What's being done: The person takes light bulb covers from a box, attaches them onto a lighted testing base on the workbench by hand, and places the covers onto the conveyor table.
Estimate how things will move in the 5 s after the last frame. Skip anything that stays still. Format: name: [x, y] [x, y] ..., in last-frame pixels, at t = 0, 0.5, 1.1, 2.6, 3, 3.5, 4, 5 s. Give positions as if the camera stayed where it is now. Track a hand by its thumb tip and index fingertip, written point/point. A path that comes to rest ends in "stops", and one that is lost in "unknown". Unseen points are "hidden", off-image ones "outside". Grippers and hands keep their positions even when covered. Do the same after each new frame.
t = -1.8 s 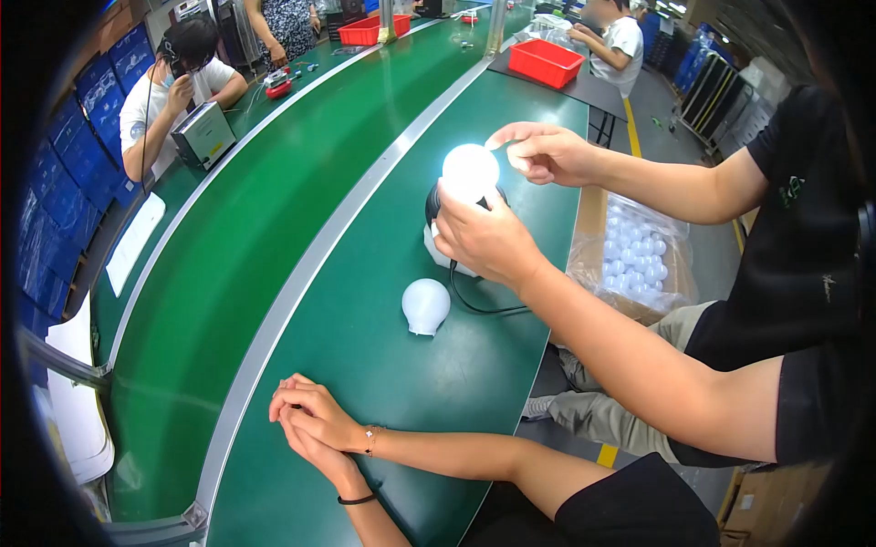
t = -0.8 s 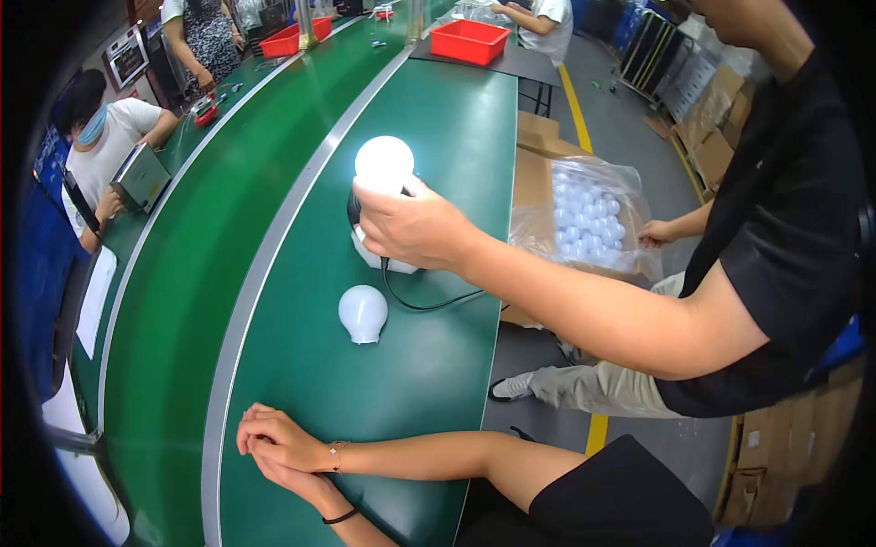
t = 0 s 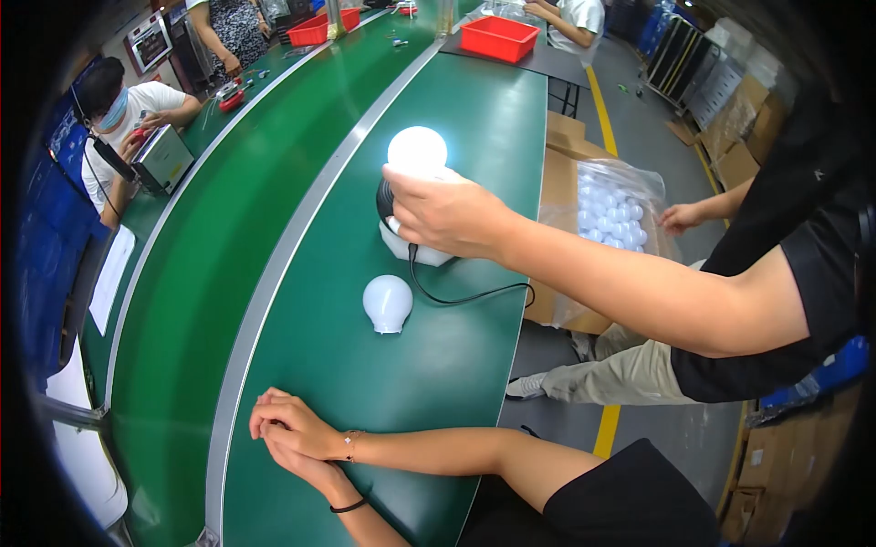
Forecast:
white bulb cover: [387, 302] [387, 302] [375, 301] [122, 351] [191, 397] [272, 403] [280, 404] outside
left hand: [277, 426]/[278, 413] [249, 433]/[205, 439] [394, 319]/[350, 281] [136, 348]/[95, 341] [206, 392]/[149, 390] [282, 403]/[223, 398] [296, 404]/[235, 398] outside
right hand: [266, 429]/[267, 434] [265, 417]/[242, 379] [300, 451]/[281, 447] [330, 472]/[331, 473] [331, 478]/[330, 478] [329, 477]/[335, 474] [330, 477]/[336, 474] unknown

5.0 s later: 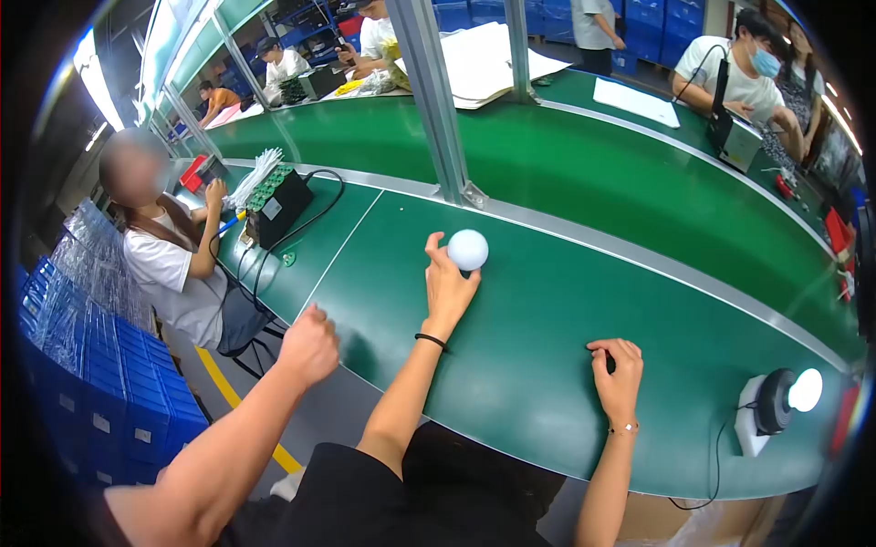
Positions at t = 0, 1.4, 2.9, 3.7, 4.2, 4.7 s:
left hand: [476, 266]/[442, 235] [578, 442]/[595, 409] [517, 489]/[509, 487] [589, 512]/[579, 494] [764, 461]/[775, 444] [782, 419]/[795, 372]

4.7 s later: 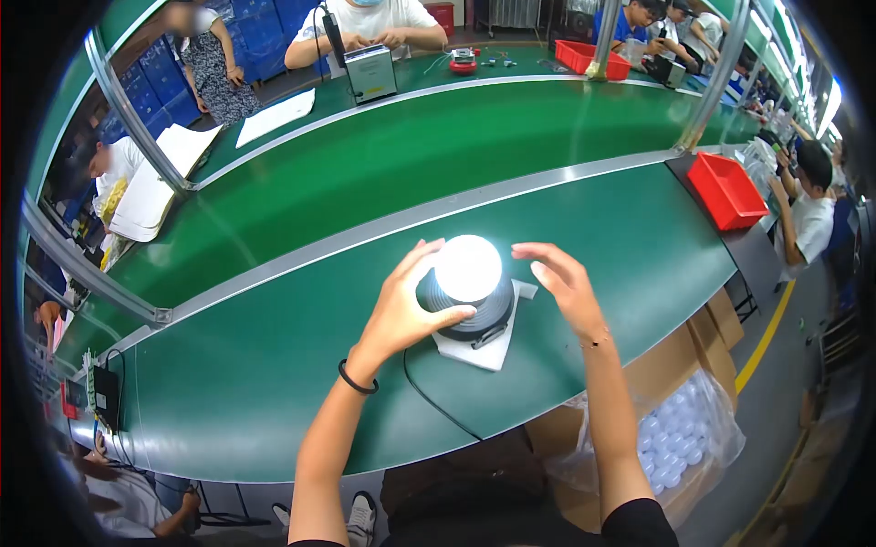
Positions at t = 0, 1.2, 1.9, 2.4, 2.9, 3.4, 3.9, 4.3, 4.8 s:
white bulb cover: hidden hidden hidden hidden hidden hidden hidden [619, 443] [676, 406]
left hand: [469, 315]/[445, 253] [466, 309]/[464, 264] [463, 306]/[463, 273] [466, 307]/[462, 262] [471, 316]/[438, 255] [434, 330]/[403, 298] [371, 340]/[365, 327] [377, 329]/[372, 317] [357, 262]/[341, 234]
right hand: [534, 269]/[516, 253] [460, 294]/[447, 238] [474, 306]/[470, 224] [667, 458]/[691, 463] [582, 464]/[603, 461] [624, 469]/[634, 468] [606, 437]/[624, 434] [609, 442]/[626, 442] [694, 413]/[680, 386]

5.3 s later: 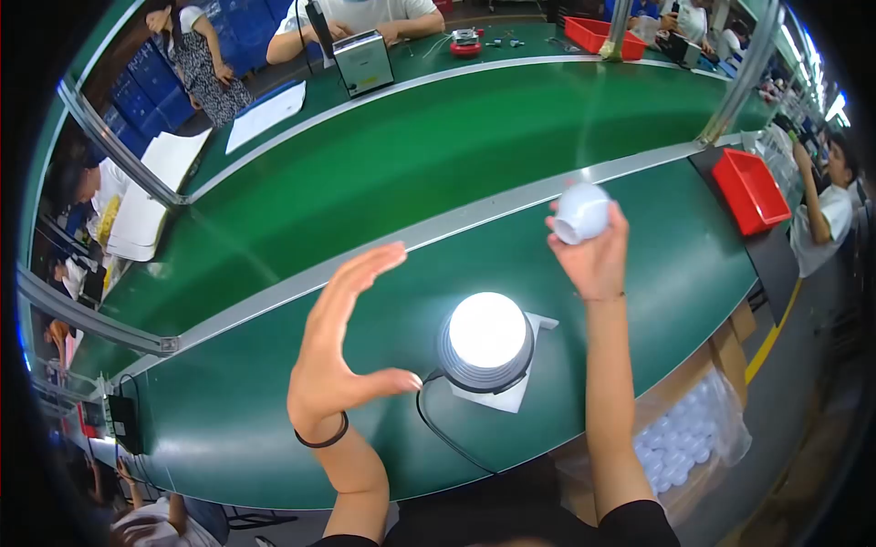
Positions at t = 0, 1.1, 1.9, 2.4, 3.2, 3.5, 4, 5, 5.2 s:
white bulb cover: [582, 213] [568, 226] [549, 231] [546, 231] [543, 227] [543, 228] [544, 227] [533, 253] [522, 263]
left hand: [426, 387]/[395, 258] [487, 388]/[473, 246] [496, 392]/[461, 251] [491, 375]/[473, 271] [491, 363]/[465, 260] [487, 362]/[455, 257] [471, 366]/[461, 284] [470, 376]/[474, 291] [469, 376]/[472, 290]
right hand: [616, 201]/[573, 183] [594, 215]/[559, 207] [575, 218]/[545, 212] [572, 217]/[543, 212] [568, 211]/[539, 211] [569, 212]/[538, 212] [570, 211]/[541, 210] [527, 319]/[525, 242] [510, 361]/[511, 253]

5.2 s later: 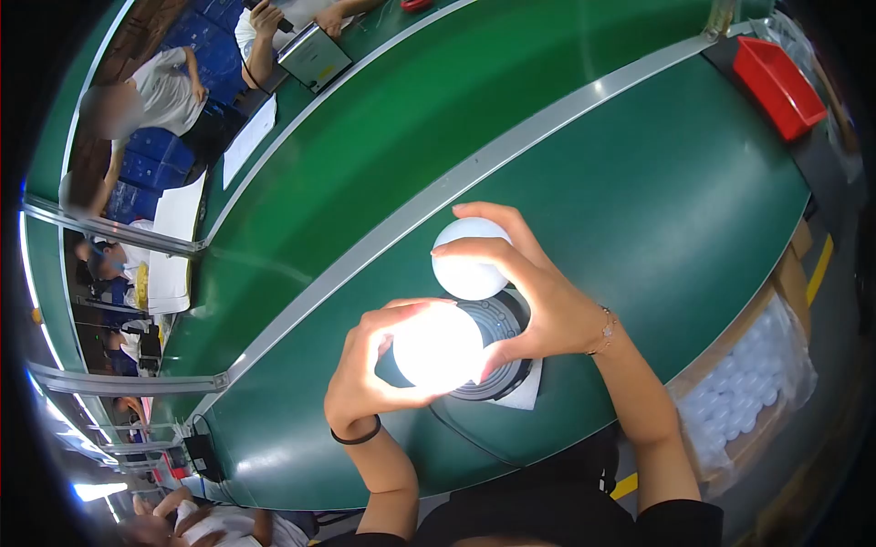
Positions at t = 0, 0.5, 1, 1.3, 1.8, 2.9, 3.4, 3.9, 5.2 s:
white bulb cover: [437, 347] [435, 348] [439, 343] [435, 346] [464, 371] [482, 379] [438, 339] [347, 333] [276, 421]
white bulb cover: [472, 258] [476, 260] [492, 255] [491, 255] [494, 273] [493, 280] [511, 262] [432, 379] [454, 356]
left hand: [448, 393]/[419, 304] [449, 395]/[422, 307] [460, 378]/[427, 296] [465, 370]/[415, 298] [471, 402]/[464, 334] [477, 409]/[415, 311] [455, 391]/[400, 302] [375, 363]/[323, 321] [286, 421]/[254, 428]
right hand: [479, 383]/[451, 250] [478, 360]/[450, 255] [481, 304]/[481, 229] [482, 308]/[491, 225] [491, 321]/[506, 238] [487, 327]/[505, 241] [505, 297]/[545, 205] [440, 409]/[412, 340] [456, 384]/[440, 312]

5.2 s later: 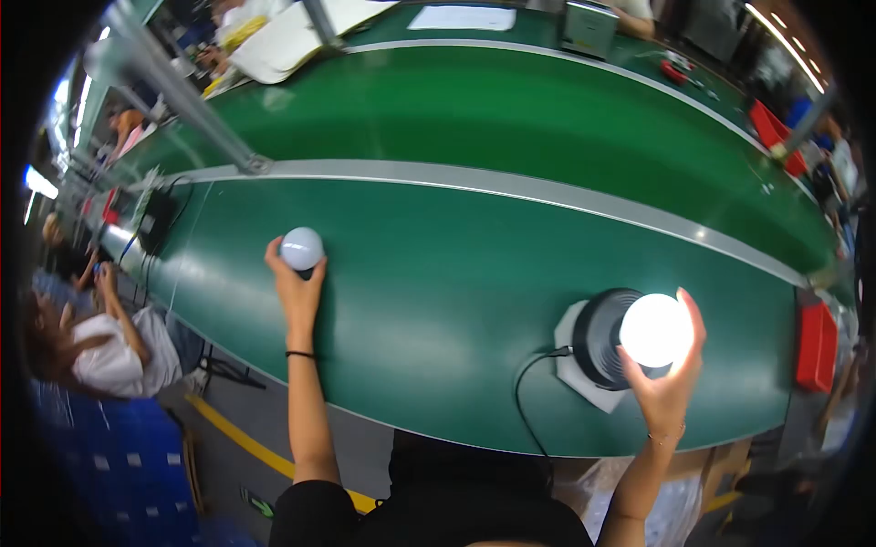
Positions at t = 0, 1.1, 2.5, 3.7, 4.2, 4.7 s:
white bulb cover: [656, 330] [651, 340] [596, 459] [612, 456] [672, 402] [656, 331]
round black lamp testing base: [619, 339] [607, 341] [599, 388] [606, 384] [627, 367] [613, 343]
left hand: [321, 259]/[278, 237] [582, 384]/[615, 286] [578, 396]/[614, 347] [578, 390]/[625, 336] [591, 392]/[637, 315] [586, 383]/[607, 290]
right hand: [624, 351]/[683, 297] [618, 363]/[682, 306] [593, 439]/[607, 440] [625, 433]/[634, 416] [639, 394]/[691, 360] [628, 358]/[686, 292]

